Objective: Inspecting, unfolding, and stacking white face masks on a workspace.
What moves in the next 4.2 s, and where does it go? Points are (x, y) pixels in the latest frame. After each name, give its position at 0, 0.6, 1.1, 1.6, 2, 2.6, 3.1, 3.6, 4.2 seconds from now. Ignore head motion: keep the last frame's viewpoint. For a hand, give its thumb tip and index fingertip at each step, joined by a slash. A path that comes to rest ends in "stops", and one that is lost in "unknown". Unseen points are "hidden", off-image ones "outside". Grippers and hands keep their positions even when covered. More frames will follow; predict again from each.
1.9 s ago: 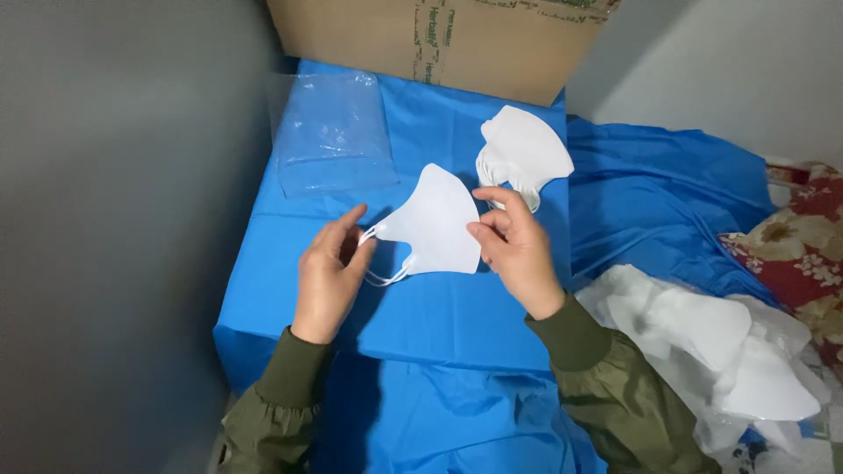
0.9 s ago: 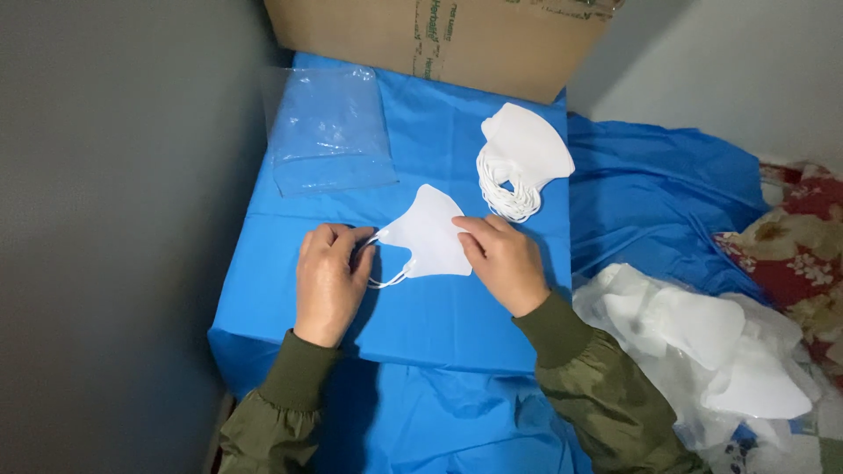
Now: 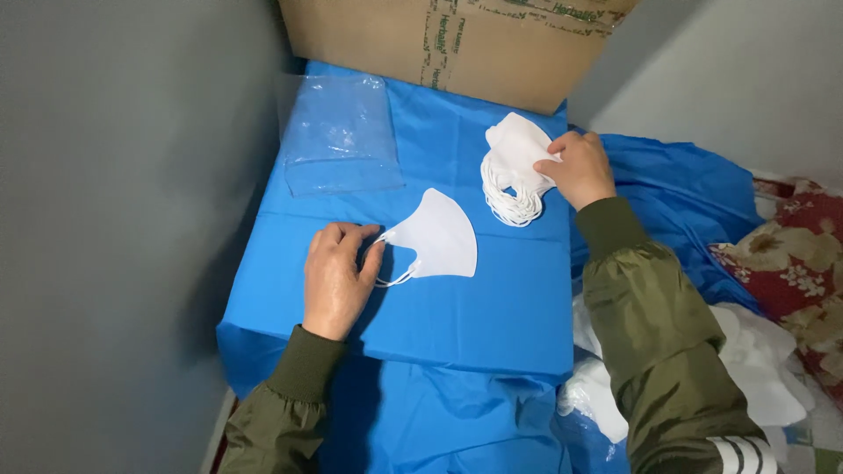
white face mask: (524, 150) (523, 155) (437, 223) (434, 233) (435, 233) (443, 234) (443, 234) (443, 234) hidden
white face mask: hidden hidden (530, 150) (530, 150) (530, 150) (530, 150) (525, 147) (533, 145) (449, 201)
left hand: (380, 244)/(375, 233) (385, 242)/(378, 228) (388, 251)/(379, 207) (379, 249)/(382, 224) (375, 252)/(382, 232) (382, 248)/(382, 228) (381, 248)/(383, 228) (383, 248)/(383, 230) (398, 265)/(363, 194)
right hand: (537, 164)/(551, 152) (542, 175)/(552, 168) (453, 243)/(456, 225) (461, 238)/(457, 219) (461, 248)/(463, 222) (540, 168)/(564, 149) (539, 172)/(552, 168) (546, 169)/(555, 142) (486, 237)/(478, 188)

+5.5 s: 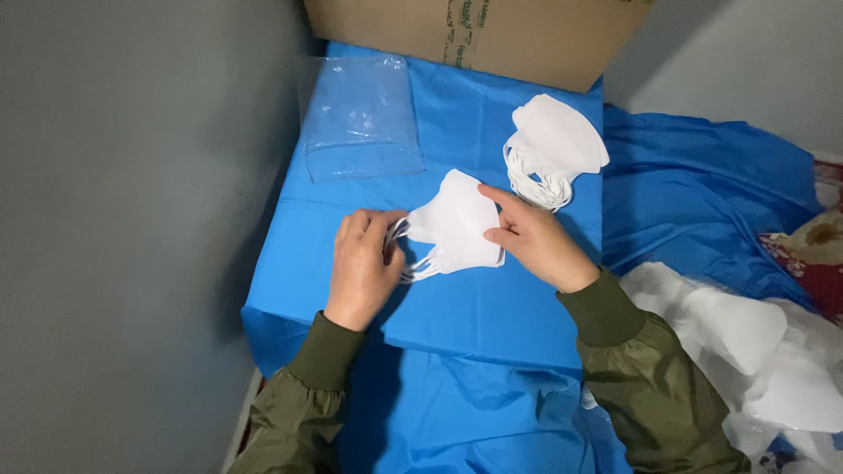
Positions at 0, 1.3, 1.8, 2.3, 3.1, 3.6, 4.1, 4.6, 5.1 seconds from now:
white face mask: (560, 137) (560, 137) (560, 137) (555, 132) (558, 124) (467, 193) (467, 208) stops
left hand: (392, 247)/(402, 218) (391, 236)/(401, 219) (399, 231)/(402, 200) (394, 218)/(394, 196) (410, 215)/(404, 194) (410, 227)/(388, 175) (401, 225)/(405, 194) (405, 226)/(402, 201) (404, 218)/(400, 199)
right hand: (491, 232)/(481, 190) (494, 237)/(485, 208) (505, 217)/(502, 190) (569, 148)/(594, 125) (586, 142)/(578, 144) (495, 220)/(498, 175) (496, 227)/(496, 187) (508, 212)/(504, 195) (580, 146)/(600, 132)

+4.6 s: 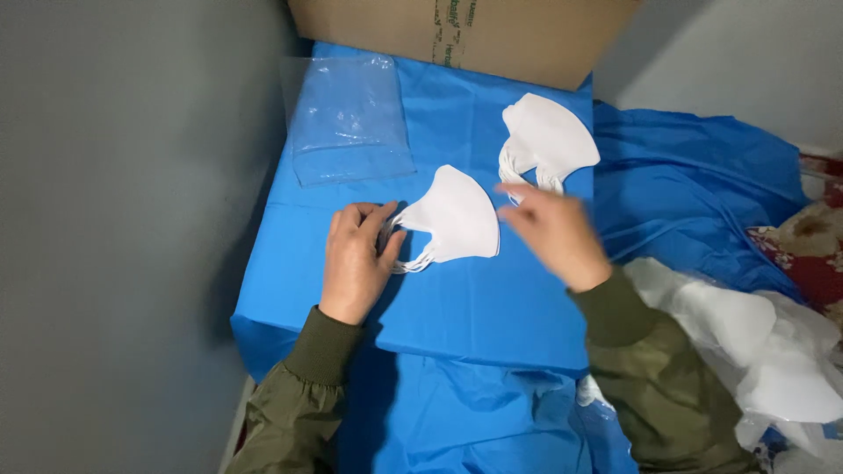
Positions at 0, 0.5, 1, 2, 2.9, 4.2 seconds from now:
white face mask: (551, 136) (551, 136) (544, 133) (507, 172) (456, 215) (458, 216)
left hand: (396, 230)/(392, 206) (394, 222)/(390, 204) (389, 222)/(388, 203) (425, 256)/(395, 178) (394, 237)/(398, 209) (400, 228)/(395, 205)
right hand: (499, 214)/(495, 198) (571, 145)/(590, 131) (572, 150)/(583, 143) (533, 195)/(528, 159) (486, 219)/(481, 201) (565, 150)/(592, 117)

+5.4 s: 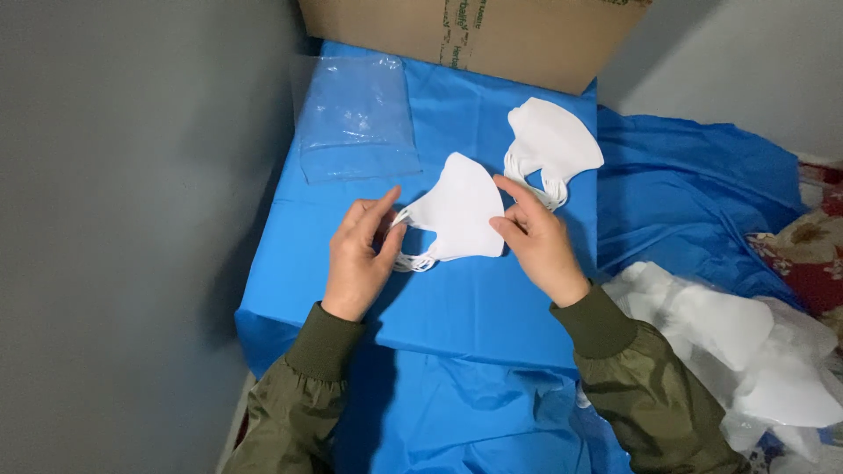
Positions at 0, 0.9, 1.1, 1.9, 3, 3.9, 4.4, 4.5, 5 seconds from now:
white face mask: (556, 138) (556, 138) (556, 138) (550, 134) (469, 207) (463, 215) stops
left hand: (399, 228)/(397, 188) (407, 234)/(403, 202) (408, 231)/(404, 203) (407, 230)/(404, 204) (400, 224)/(400, 191) (396, 237)/(405, 215) (405, 230)/(402, 205) stops
right hand: (499, 221)/(498, 182) (557, 163)/(565, 139) (569, 151)/(591, 131) (570, 156)/(576, 158) (505, 214)/(487, 199) (500, 225)/(488, 205) (566, 160)/(572, 137) (571, 155)/(589, 126) (571, 158)/(586, 151)

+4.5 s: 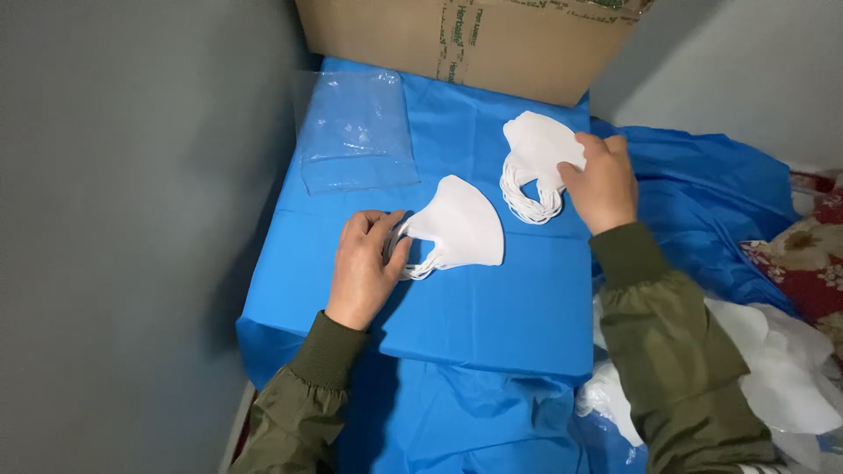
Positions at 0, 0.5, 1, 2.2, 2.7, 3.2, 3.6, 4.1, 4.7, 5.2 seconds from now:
white face mask: (545, 150) (545, 148) (542, 146) (464, 221) (460, 223) (460, 222) (465, 223) (465, 223) (465, 223) hidden
white face mask: hidden hidden hidden (550, 152) (550, 152) (550, 152) (550, 152) (545, 149) (518, 159) (463, 211)
left hand: (404, 238)/(400, 215) (401, 234)/(399, 217) (403, 236)/(400, 216) (395, 234)/(398, 202) (405, 239)/(406, 211) (391, 246)/(406, 218) (393, 243)/(401, 214) (406, 237)/(400, 211) (426, 245)/(410, 202) (402, 238)/(394, 197)
right hand: (564, 165)/(581, 137) (565, 167)/(579, 161) (571, 160)/(577, 157) (501, 231)/(488, 213) (495, 237)/(485, 214) (493, 239)/(485, 215) (559, 180)/(568, 158) (560, 164)/(578, 155) (542, 178)/(552, 174) (480, 227)/(486, 213)

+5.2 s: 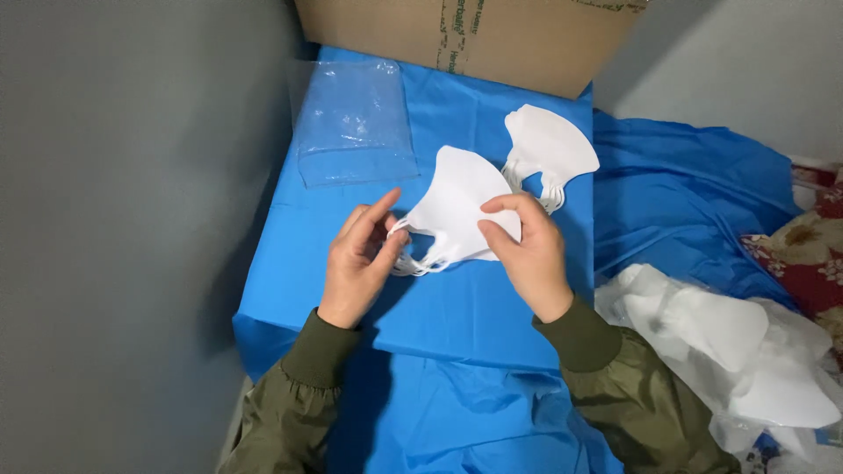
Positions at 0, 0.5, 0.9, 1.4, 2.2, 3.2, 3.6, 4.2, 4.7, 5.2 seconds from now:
white face mask: (552, 144) (552, 144) (552, 144) (552, 144) (545, 143) (464, 206) (463, 216) stops
left hand: (400, 234)/(393, 193) (399, 235)/(401, 202) (397, 244)/(406, 213) (407, 236)/(403, 213) (407, 238)/(404, 215) (397, 230)/(389, 189) (398, 233)/(394, 196) (399, 244)/(403, 212) stops
right hand: (481, 223)/(486, 209) (493, 230)/(487, 207) (489, 234)/(488, 210) (562, 159)/(586, 133) (564, 160)/(573, 162) (499, 217)/(488, 208) (495, 233)/(487, 210) (493, 233)/(487, 212) (561, 157)/(586, 141) (566, 155)/(578, 151)

